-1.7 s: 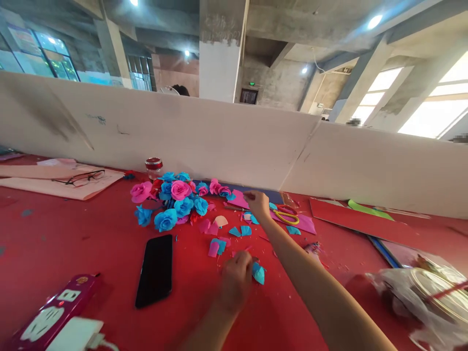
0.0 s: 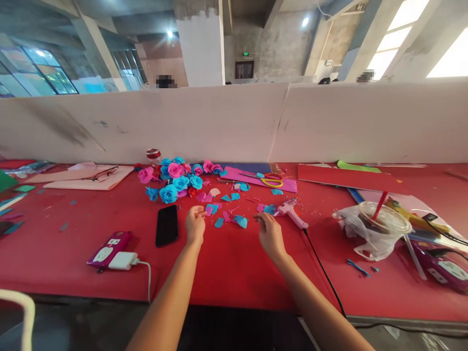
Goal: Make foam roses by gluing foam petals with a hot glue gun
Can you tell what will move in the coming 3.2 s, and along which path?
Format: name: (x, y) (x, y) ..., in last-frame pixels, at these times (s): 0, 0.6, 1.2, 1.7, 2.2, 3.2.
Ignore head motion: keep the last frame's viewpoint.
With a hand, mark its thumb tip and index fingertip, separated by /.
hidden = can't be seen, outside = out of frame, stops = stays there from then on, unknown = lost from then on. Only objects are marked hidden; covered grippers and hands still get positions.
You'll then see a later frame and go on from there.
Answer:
pink hot glue gun: (290, 211) (290, 211) (290, 208) (307, 208) (313, 207) (296, 210)
blue foam petal: (269, 209) (269, 209) (269, 209) (259, 202) (238, 191) (238, 191)
pale pink foam petal: (214, 192) (214, 192) (214, 192) (214, 192) (220, 195) (231, 201)
left hand: (201, 211)/(205, 206) (214, 206)/(211, 199) (238, 228)/(237, 213) (277, 219)/(281, 213) (230, 188)/(228, 184) (228, 194)/(225, 194)
right hand: (260, 218)/(252, 218) (251, 231)/(243, 231) (294, 222)/(295, 215) (308, 215)/(307, 212) (312, 219)/(312, 218) (262, 202)/(255, 200)

